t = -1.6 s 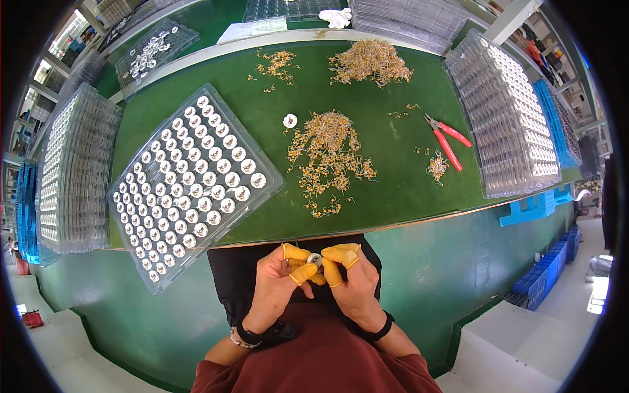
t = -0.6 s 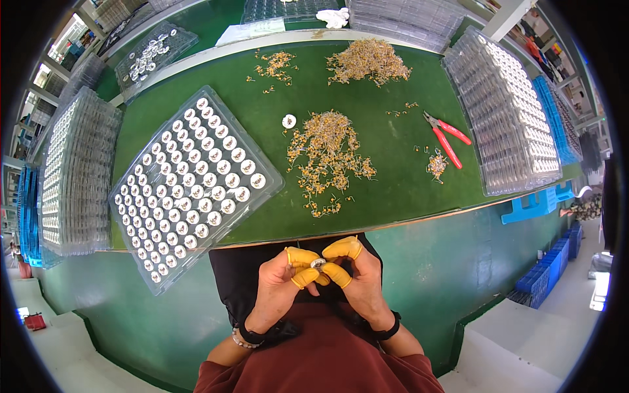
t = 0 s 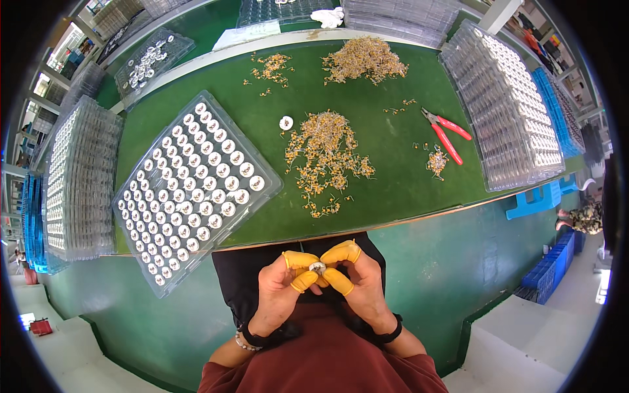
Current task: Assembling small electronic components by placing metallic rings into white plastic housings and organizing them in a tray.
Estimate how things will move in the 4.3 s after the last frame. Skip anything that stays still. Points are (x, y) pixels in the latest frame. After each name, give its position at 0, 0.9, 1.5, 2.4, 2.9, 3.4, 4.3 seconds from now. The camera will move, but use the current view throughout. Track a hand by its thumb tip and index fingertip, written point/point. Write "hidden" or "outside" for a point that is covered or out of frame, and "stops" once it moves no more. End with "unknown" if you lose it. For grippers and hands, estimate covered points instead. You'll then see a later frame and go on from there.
right hand: (322, 272)/(325, 260) (320, 276)/(329, 267) (322, 281)/(322, 267) (329, 277)/(332, 265) (332, 262)/(336, 251) (328, 264)/(330, 255) (319, 249)/(325, 248)

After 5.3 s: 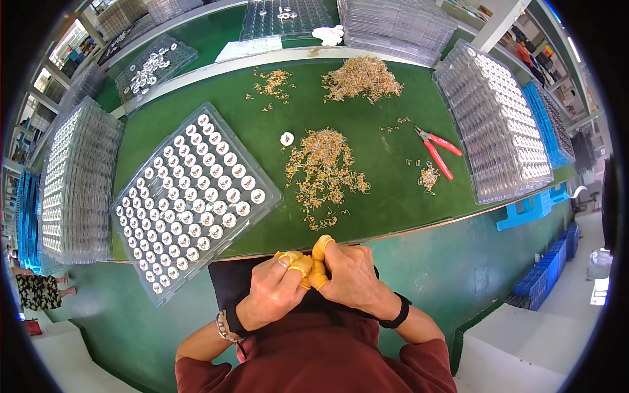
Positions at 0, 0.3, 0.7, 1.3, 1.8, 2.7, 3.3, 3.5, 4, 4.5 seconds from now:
red-handled cutting pliers: (435, 148) (435, 148) (435, 148) (432, 147) (437, 148) (398, 225) (346, 282) stops
round white plastic housing: hidden hidden (312, 259) (317, 261) (319, 256) (320, 261) (305, 274) stops
left hand: (304, 273)/(304, 264) (312, 273)/(306, 266) (315, 264)/(312, 253) (316, 261)/(318, 253) (315, 256)/(320, 249) (320, 262)/(320, 255) (305, 279)/(307, 269) stops
right hand: (314, 264)/(321, 258) (316, 263)/(322, 261) (397, 205)/(403, 197) (432, 166)/(451, 142) (435, 166)/(452, 141) (401, 237)/(399, 215) (357, 302)/(354, 269) stops

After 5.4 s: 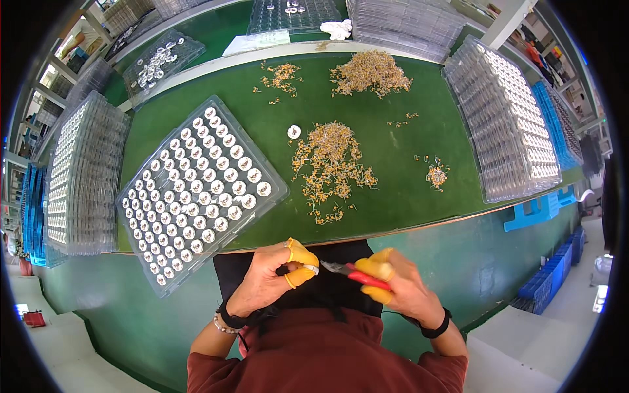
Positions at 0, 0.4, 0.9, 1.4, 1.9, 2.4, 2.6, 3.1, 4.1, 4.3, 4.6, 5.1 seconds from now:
red-handled cutting pliers: (355, 274) (450, 161) (456, 145) (451, 150) stops
round white plastic housing: (311, 269) (311, 268) (319, 254) (316, 267) (314, 270) (316, 275) (315, 263) (312, 265) (234, 259) (156, 210) (157, 179) (158, 176)
left hand: (313, 274)/(314, 265) (311, 266)/(314, 263) (319, 255)/(323, 248) (318, 269)/(320, 260) (317, 274)/(319, 265) (313, 275)/(318, 266) (312, 264)/(319, 255) (308, 270)/(313, 258) (237, 260)/(235, 251) (160, 209)/(158, 203) (157, 177)/(154, 173) (155, 176)/(152, 173)
right hand: (361, 293)/(357, 267) (449, 173)/(464, 158) (457, 153)/(469, 140) (321, 277)/(325, 261) (319, 278)/(322, 265) (321, 282)/(327, 267) (321, 269)/(325, 256) (322, 268)/(322, 259) (277, 264)/(278, 255) (291, 247)/(289, 240) (310, 250)/(309, 241) (310, 247)/(311, 238)

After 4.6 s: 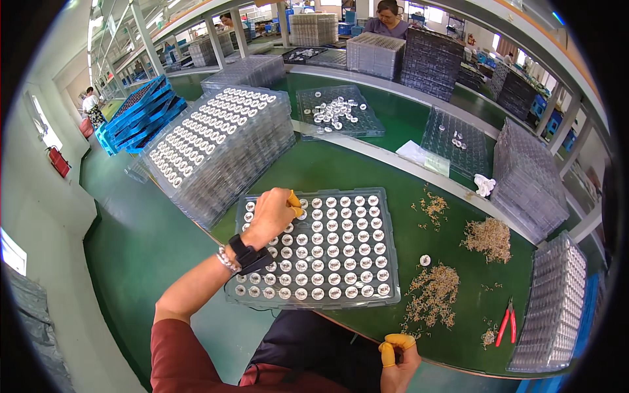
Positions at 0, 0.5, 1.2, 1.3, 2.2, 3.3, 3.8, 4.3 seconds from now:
round white plastic housing: hidden hidden hidden (299, 277) (373, 353) (375, 358) (374, 355) (371, 350)
left hand: (296, 210)/(295, 204) (295, 207)/(293, 202) (304, 258)/(304, 248) (297, 277)/(298, 267) (370, 354)/(375, 347) (372, 359)/(376, 354) (369, 360)/(373, 353) (368, 352)/(373, 344)
right hand: (386, 345)/(390, 339) (387, 343)/(392, 337) (417, 339)/(424, 332) (423, 340)/(431, 333) (428, 338)/(434, 336) (382, 360)/(388, 357) (376, 358)/(386, 356) (375, 357)/(389, 351)

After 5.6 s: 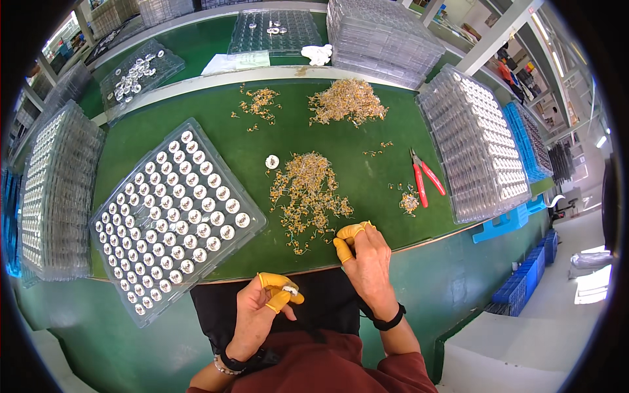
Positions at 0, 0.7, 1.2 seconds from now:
right hand: (340, 241)/(347, 235) (307, 288)/(307, 278) (306, 290)/(309, 284)

